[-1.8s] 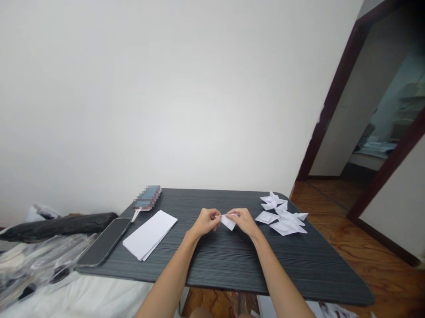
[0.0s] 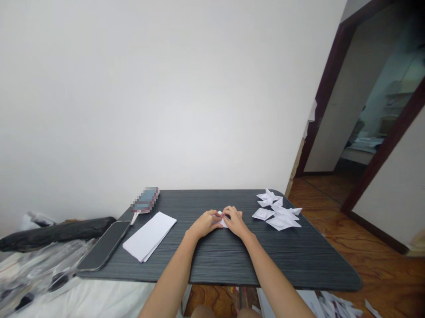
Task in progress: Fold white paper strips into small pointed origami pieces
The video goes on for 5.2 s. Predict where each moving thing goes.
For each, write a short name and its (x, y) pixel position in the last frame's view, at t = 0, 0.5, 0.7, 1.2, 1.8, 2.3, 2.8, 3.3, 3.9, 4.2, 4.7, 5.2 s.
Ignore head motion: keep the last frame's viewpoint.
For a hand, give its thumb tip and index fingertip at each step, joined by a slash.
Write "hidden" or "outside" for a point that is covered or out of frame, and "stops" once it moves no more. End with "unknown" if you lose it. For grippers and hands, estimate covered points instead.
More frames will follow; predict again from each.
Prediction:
white folded origami paper: (222, 220) (220, 216) stops
left hand: (223, 226)/(225, 221) (221, 221)/(224, 220) (218, 218)/(220, 221) (215, 215)/(216, 217) (210, 214)/(213, 212) (216, 221)/(219, 221) (211, 215)/(211, 212) (211, 212)/(212, 211) (213, 214)/(217, 213) (211, 214)/(215, 212) (210, 212)/(214, 213) (210, 213)/(210, 212)
right hand: (224, 217)/(221, 217) (223, 219)/(219, 220) (224, 216)/(222, 219) (227, 215)/(224, 216) (226, 215)/(223, 212) (226, 223)/(219, 218) (225, 215)/(226, 214) (226, 212)/(225, 211) (226, 214)/(224, 213) (226, 214)/(223, 208) (230, 214)/(226, 217) (223, 215)/(224, 213)

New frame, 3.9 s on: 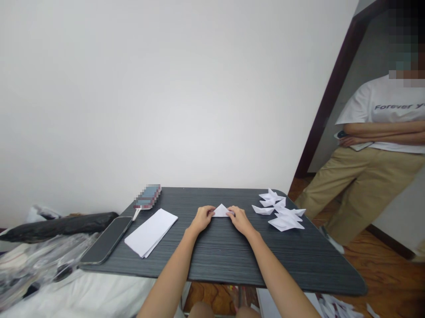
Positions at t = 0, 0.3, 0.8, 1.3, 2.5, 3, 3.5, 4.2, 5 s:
right hand: (228, 213)/(225, 213) (228, 213)/(224, 207) (231, 213)/(227, 216) (225, 214)/(226, 212) (232, 211)/(230, 198) (232, 211)/(231, 209) (234, 211)/(233, 210) (233, 210)/(230, 207) (232, 213)/(229, 216)

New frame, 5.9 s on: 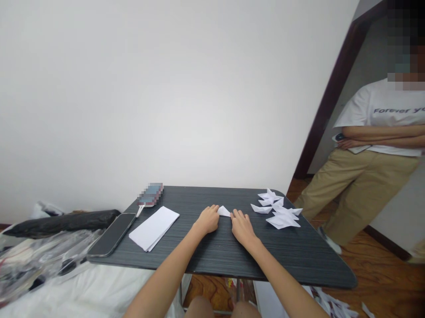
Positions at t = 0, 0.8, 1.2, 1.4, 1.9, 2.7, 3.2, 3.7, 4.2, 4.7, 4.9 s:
white folded origami paper: (223, 211) (225, 200) (226, 203) stops
left hand: (217, 218)/(218, 219) (223, 204)/(222, 208) (222, 205)/(225, 203) (221, 203)/(224, 200) (220, 199)/(219, 201) (226, 209)/(222, 195) (223, 208)/(225, 202) (224, 205)/(226, 202) stops
right hand: (235, 221)/(230, 216) (228, 203)/(227, 207) (228, 205)/(227, 208) (229, 203)/(226, 204) (230, 203)/(226, 201) (229, 205)/(226, 200) (231, 205)/(228, 202) (231, 205)/(229, 203) stops

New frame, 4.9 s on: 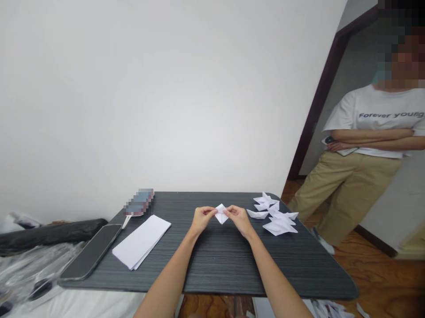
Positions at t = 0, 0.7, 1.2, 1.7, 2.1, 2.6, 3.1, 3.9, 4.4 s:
left hand: (218, 211)/(218, 212) (217, 212)/(215, 212) (219, 214)/(216, 214) (220, 214)/(219, 216) (221, 215)/(221, 213) (220, 213)/(222, 215) (220, 214)/(219, 207) (216, 216)/(219, 210) (217, 215)/(217, 223)

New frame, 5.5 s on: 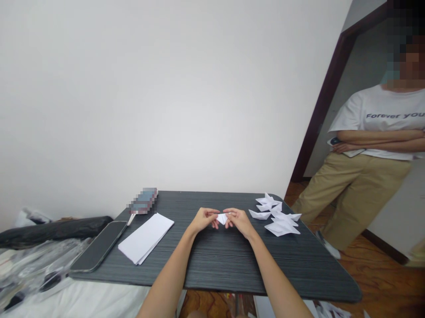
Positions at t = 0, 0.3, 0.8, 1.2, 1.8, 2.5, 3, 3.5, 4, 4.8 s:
left hand: (220, 216)/(222, 214) (219, 215)/(220, 223) (221, 216)/(221, 224) (219, 213)/(223, 216) (223, 218)/(225, 209) (217, 210)/(222, 212) (223, 216)/(224, 219) (222, 216)/(222, 216) (218, 212)/(223, 207) (222, 218)/(228, 211)
right hand: (226, 214)/(223, 212) (226, 213)/(224, 215) (225, 212)/(224, 215) (225, 212)/(223, 211) (222, 215)/(218, 207) (225, 213)/(221, 210) (222, 213)/(220, 212) (222, 212)/(221, 212) (225, 209)/(224, 209) (231, 206)/(228, 208)

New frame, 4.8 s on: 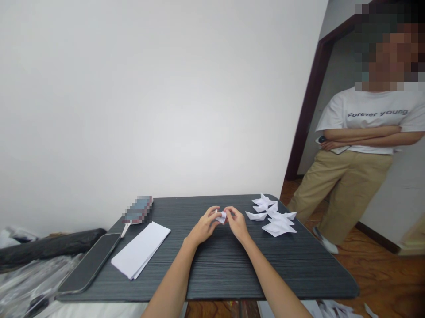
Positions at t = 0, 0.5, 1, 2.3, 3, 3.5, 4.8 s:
left hand: (219, 223)/(225, 216) (218, 221)/(225, 220) (217, 222)/(222, 221) (219, 221)/(221, 216) (218, 220)/(222, 214) (217, 218)/(220, 216) (218, 218)/(215, 216)
right hand: (227, 210)/(225, 212) (226, 211)/(223, 213) (221, 224)/(219, 216) (223, 221)/(219, 216) stops

